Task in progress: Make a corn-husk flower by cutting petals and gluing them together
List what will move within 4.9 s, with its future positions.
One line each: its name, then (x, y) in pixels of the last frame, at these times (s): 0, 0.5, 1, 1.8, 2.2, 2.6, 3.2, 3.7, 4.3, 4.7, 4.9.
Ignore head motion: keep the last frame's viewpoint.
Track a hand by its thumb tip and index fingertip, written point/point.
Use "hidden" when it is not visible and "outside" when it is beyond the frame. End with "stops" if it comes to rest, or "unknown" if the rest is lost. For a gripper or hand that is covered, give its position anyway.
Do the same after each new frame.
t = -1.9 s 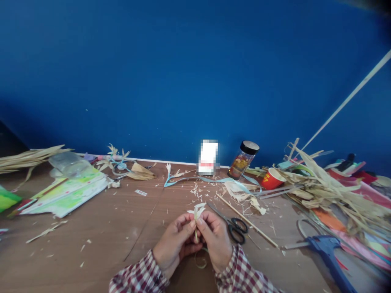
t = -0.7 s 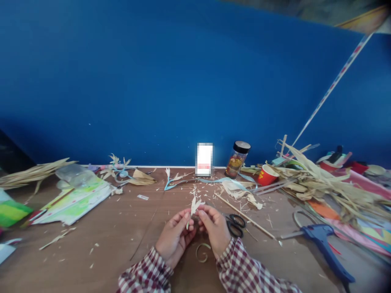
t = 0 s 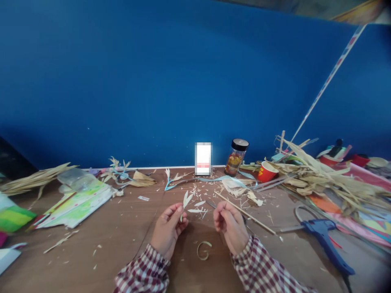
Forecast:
small corn-husk flower: (185, 203) (185, 202) (187, 214) (191, 219) (193, 222) hidden hidden hidden hidden hidden hidden
left hand: (183, 208)/(182, 205) (183, 207)/(181, 204) (186, 213)/(185, 214) (201, 229)/(209, 224) (192, 220)/(196, 217) (194, 224)/(200, 216) (198, 227)/(203, 228) (197, 226)/(203, 221) (199, 228)/(205, 230) (195, 224)/(202, 220) (200, 228)/(205, 223)
right hand: (219, 209)/(220, 212) (236, 195)/(235, 197) (213, 213)/(214, 220) (206, 224)/(209, 229) stops

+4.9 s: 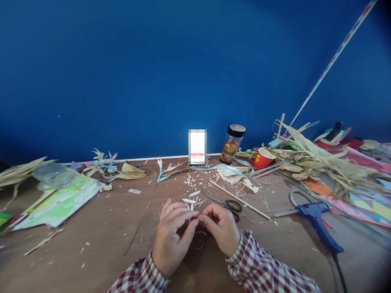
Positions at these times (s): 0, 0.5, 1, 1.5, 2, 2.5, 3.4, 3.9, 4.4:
small corn-husk flower: hidden hidden (189, 214) (190, 191) (183, 196) (176, 202) (198, 195) (187, 198) (192, 202)
left hand: (193, 221)/(199, 215) (193, 219)/(197, 218) (186, 214)/(191, 209) (155, 199)/(180, 186) (158, 201)/(185, 200) (144, 196)/(165, 191) (150, 195)/(151, 191) (190, 213)/(192, 210) (193, 215)/(196, 214)
right hand: (200, 215)/(203, 221) (201, 215)/(202, 221) (208, 210)/(204, 206) (205, 212)/(202, 206) (204, 210)/(205, 215) (212, 202)/(209, 208) (200, 190)/(201, 203) (191, 196)/(189, 210) (196, 199)/(194, 202)

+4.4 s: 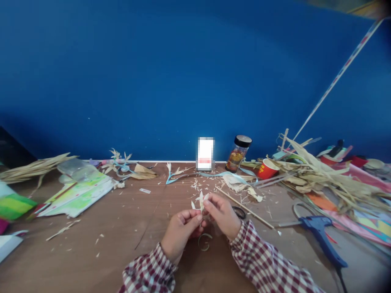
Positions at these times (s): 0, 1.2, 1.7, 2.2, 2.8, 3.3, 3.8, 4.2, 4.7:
small corn-husk flower: (202, 203) (202, 209) stops
right hand: (205, 201)/(203, 203) (205, 207)/(203, 211) (206, 206)/(205, 212) (203, 210)/(202, 210) (204, 210)/(202, 211) (204, 210)/(203, 212) (204, 213)/(203, 214) stops

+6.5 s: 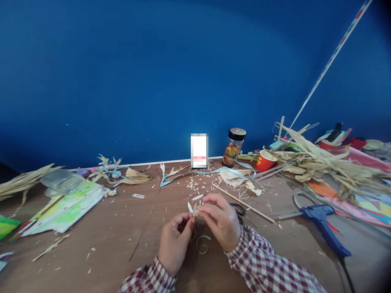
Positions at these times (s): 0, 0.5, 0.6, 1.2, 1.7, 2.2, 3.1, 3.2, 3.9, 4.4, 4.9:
left hand: (196, 219)/(198, 220) (195, 219)/(198, 219) (195, 219)/(197, 218) (194, 218)/(195, 213) (192, 218)/(193, 210) (192, 218)/(194, 213) (195, 221)/(198, 223) (195, 222)/(198, 224) (193, 222)/(195, 221) (192, 222)/(193, 218) (191, 220)/(193, 216)
right hand: (205, 212)/(198, 208) (208, 213)/(199, 209) (207, 214)/(199, 211) (201, 221)/(196, 222) (198, 229)/(192, 228) (201, 232)/(197, 227) (200, 211)/(201, 221) (200, 211)/(201, 222) (199, 211)/(200, 218) (200, 208)/(198, 214) (198, 212)/(197, 220)

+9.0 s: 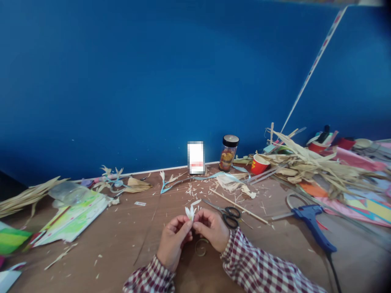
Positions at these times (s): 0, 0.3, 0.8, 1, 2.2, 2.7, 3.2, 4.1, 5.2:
left hand: (192, 222)/(190, 223) (186, 218)/(189, 220) (187, 219)/(188, 222) (186, 217)/(187, 220) (191, 221)/(189, 214) (188, 219)/(188, 215) (190, 220)/(188, 216) (189, 219)/(189, 214) (193, 223)/(193, 221)

